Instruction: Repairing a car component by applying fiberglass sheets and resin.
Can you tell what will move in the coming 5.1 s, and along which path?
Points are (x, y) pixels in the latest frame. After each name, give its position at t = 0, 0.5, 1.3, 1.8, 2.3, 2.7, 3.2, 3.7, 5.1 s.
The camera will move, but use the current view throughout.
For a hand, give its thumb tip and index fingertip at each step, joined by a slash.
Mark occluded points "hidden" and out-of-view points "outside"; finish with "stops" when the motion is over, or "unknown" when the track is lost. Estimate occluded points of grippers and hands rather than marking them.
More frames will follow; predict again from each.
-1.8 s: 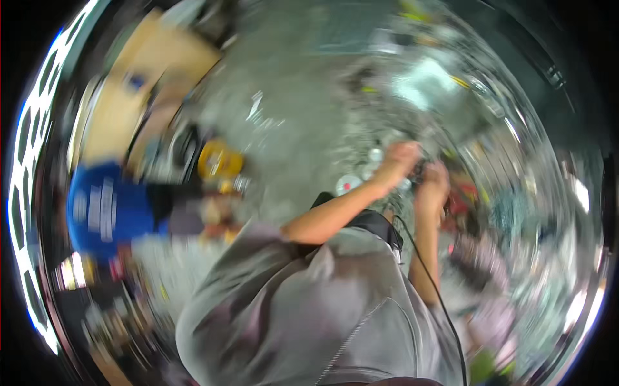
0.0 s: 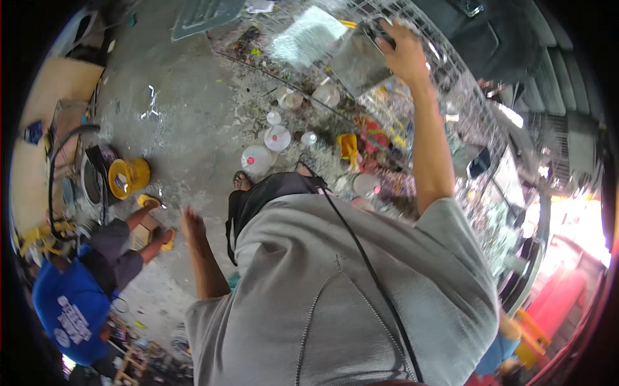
left hand: (193, 210)/(190, 205) (214, 262)/(217, 262) (139, 186)/(144, 187) (127, 147)/(131, 146) (135, 99)/(133, 91) (170, 42)/(172, 41) (168, 48)/(166, 50) (157, 58)/(158, 57) (170, 46)/(169, 50)
right hand: (392, 27)/(392, 13) (348, 224)/(351, 215) (279, 225)/(282, 212) (257, 148)/(261, 144) (253, 136)/(260, 130) (197, 203)/(200, 199) (197, 158)/(203, 157) (205, 155)/(211, 154) (187, 157)/(192, 158)

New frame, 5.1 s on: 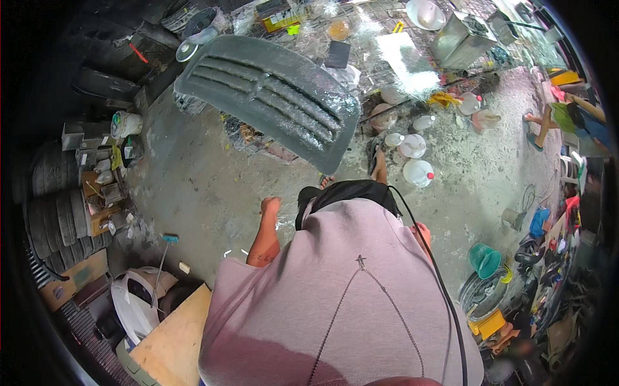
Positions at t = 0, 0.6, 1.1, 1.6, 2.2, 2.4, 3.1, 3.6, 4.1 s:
left hand: (278, 197)/(278, 200) (282, 190)/(281, 191) (281, 191)/(281, 193) (281, 192)/(280, 195) (278, 189)/(276, 190) (278, 190)/(276, 191) (277, 183)/(273, 184) (279, 183)/(274, 184) (281, 185)/(277, 186)
right hand: (415, 225)/(414, 221) (412, 229)/(411, 226) (412, 227)/(413, 224) (410, 228)/(411, 226) (410, 229)/(410, 227) (408, 230)/(408, 228) (402, 235)/(401, 231) stops

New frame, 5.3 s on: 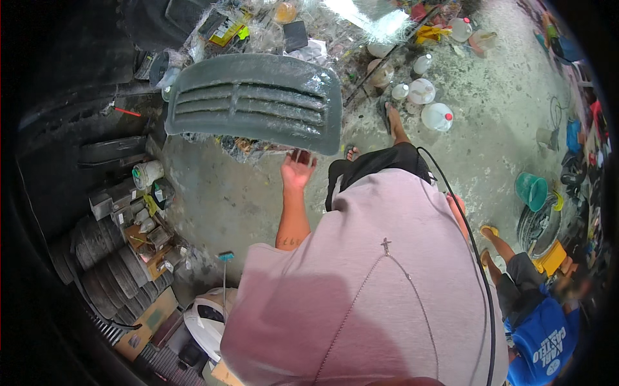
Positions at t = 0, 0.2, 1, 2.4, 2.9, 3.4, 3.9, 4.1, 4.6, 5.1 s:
left hand: (291, 154)/(298, 148) (287, 136)/(296, 125) (283, 123)/(292, 110) (286, 121)/(294, 109) (286, 120)/(294, 109) (287, 121)/(295, 110) (287, 120)/(294, 110) (286, 121)/(293, 110) (287, 120)/(293, 110) (297, 136)/(302, 129)
right hand: (448, 196)/(448, 192) (459, 198)/(458, 194) (468, 202)/(468, 196) (470, 193)/(469, 188) (465, 202)/(466, 197) (468, 197)/(468, 193) (467, 198)/(467, 193) (467, 198)/(467, 193) (465, 198)/(466, 193) (469, 184)/(467, 180)

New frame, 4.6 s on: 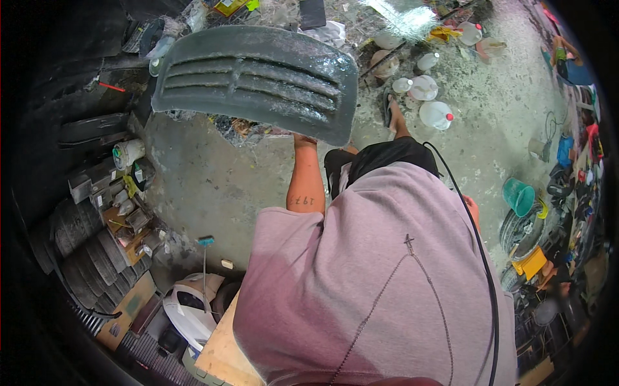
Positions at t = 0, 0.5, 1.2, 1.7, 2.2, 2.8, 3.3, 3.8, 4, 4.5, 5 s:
frayed white fiberglass strip: (402, 15) (402, 15) (402, 15) (402, 15) (389, 1) outside outside outside outside outside outside
small torn fiberglass piece: hidden hidden hidden hidden hidden hidden hidden outside outside outside (404, 15)
left hand: (290, 103)/(298, 93) (297, 121)/(302, 114) (357, 237)/(347, 237) (365, 229)/(355, 227) (350, 223)/(353, 222) outside outside outside outside outside (389, 18)/(385, 21)
right hand: (461, 200)/(461, 195) (465, 186)/(464, 182) (409, 13)/outside (396, 12)/outside outside outside outside outside outside outside (432, 12)/(431, 11)

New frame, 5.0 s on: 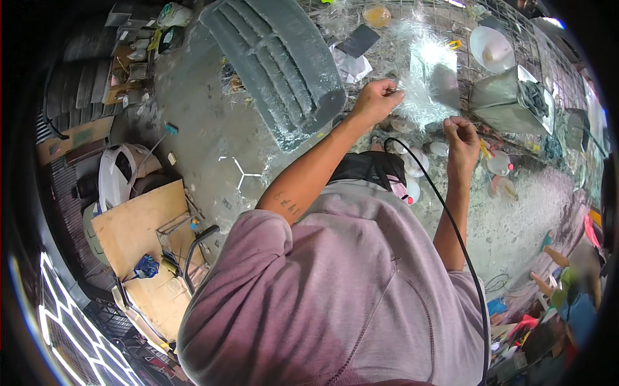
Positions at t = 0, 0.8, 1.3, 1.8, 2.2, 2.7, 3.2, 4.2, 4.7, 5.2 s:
frayed white fiberglass strip: (428, 56) (428, 56) (428, 56) (428, 56) (428, 56) (428, 56) (428, 56) (449, 65) (397, 44) (364, 65)
small torn fiberglass piece: (424, 102) (436, 111) (417, 115) (355, 114) (335, 100) (328, 96) stops
left hand: (405, 95)/(402, 94) (423, 103)/(419, 105) (401, 108)/(396, 109) (343, 117)/(338, 118) (328, 109)/(322, 107) (321, 111)/(314, 108) (324, 115)/(326, 105) (302, 73)/(306, 70) (379, 22)/(382, 28) (324, 57)/(322, 56)
right hand: (450, 121)/(451, 119) (450, 119)/(450, 118) (430, 122)/(430, 120) (370, 117)/(372, 116) (350, 105)/(359, 103) (352, 102)/(364, 89) (409, 90)/(425, 74) (467, 82)/(475, 73) (419, 75)/(423, 75) (409, 69)/(412, 68)

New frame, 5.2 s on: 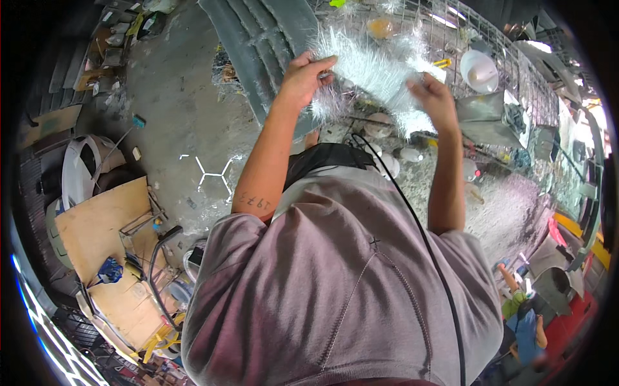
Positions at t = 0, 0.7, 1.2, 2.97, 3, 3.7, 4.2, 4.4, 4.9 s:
frayed white fiberglass strip: (368, 72) (353, 72) (322, 65) (314, 71) (311, 70) (318, 71) stops
white fiberglass sheet: (416, 120) (416, 120) (416, 120) (416, 120) (416, 120) (416, 120) (422, 98) (426, 81) (383, 7)
left hand: (332, 58)/(328, 57) (342, 102)/(341, 102) (336, 103)/(340, 107) (332, 116)/(320, 106) (332, 116)/(320, 105) (244, 245)/(246, 246) (260, 181)/(257, 178) (274, 144)/(269, 140) (344, 6)/outside
right hand: (409, 82)/(411, 81) (379, 47)/(380, 41) (327, 37)/(325, 29) (316, 56)/(309, 48) (315, 55)/(308, 48) (419, 93)/(444, 84) (428, 80)/(436, 77) (438, 69)/(442, 68) (405, 16)/(406, 2)

